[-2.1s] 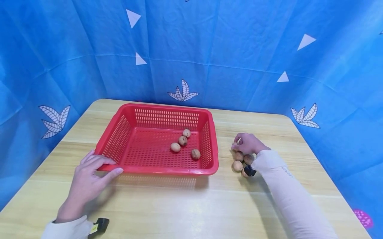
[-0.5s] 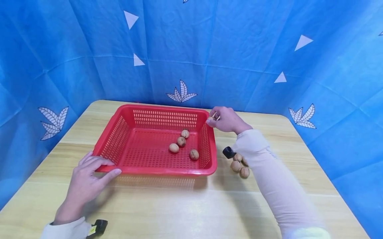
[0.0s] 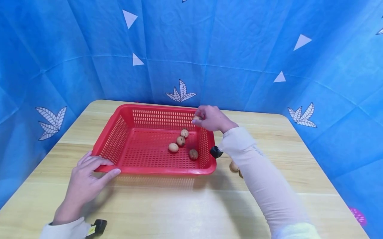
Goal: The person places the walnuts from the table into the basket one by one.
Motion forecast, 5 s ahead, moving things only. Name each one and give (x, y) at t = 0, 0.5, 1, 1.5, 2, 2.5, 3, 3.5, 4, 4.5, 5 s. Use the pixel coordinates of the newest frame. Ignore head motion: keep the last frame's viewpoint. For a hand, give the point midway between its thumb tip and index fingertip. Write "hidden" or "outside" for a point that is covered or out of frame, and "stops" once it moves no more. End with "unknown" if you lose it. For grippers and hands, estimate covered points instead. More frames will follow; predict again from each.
walnut: (197, 120) (189, 122) (173, 164) stops
walnut: (246, 159) (246, 159) (246, 159) (246, 159) (246, 159) (247, 159) (247, 157) (248, 149) (241, 134) (223, 125) (207, 121)
right hand: (192, 120) (183, 122) (187, 123) (209, 123) (233, 136) (242, 154) (244, 159) (245, 149) (236, 133) (217, 123) (203, 121)

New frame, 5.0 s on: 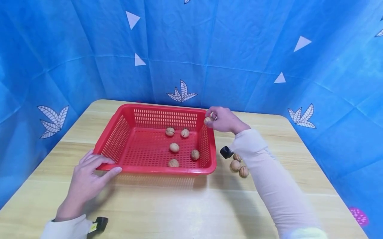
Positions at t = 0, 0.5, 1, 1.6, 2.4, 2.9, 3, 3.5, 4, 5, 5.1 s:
walnut: (208, 121) (201, 122) (197, 129) (181, 148) stops
walnut: (237, 157) (237, 157) (237, 157) (237, 157) (237, 157) (238, 157) (238, 156) (238, 155) (240, 153) (234, 132) (232, 131)
right hand: (203, 121) (196, 122) (195, 124) (211, 124) (234, 140) (234, 151) (233, 153) (233, 156) (236, 152) (229, 132) (227, 131)

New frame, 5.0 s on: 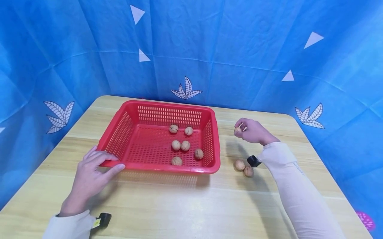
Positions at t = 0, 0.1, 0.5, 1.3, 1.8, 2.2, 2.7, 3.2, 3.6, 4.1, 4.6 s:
walnut: (238, 131) (236, 130) (229, 125) (208, 121) (200, 123) (197, 125) (198, 130) stops
right hand: (233, 131) (232, 130) (224, 125) (203, 121) (194, 123) (192, 124) (202, 123) (223, 130) (235, 146) (242, 167) (247, 171)

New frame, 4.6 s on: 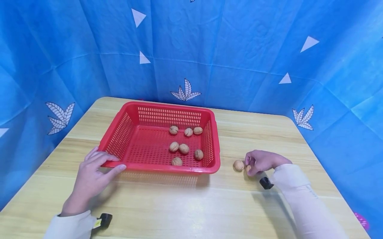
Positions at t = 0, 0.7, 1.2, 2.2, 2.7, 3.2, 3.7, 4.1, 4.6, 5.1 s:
walnut: (250, 169) (231, 132) (209, 123) (184, 143) stops
walnut: (239, 165) (239, 165) (239, 165) (239, 165) (239, 165) (238, 165) (238, 164) (235, 144) (219, 126) (194, 145)
right hand: (246, 171) (227, 133) (204, 123) (209, 123) (227, 141) (233, 160) (233, 162) (230, 143) (214, 124) (203, 118)

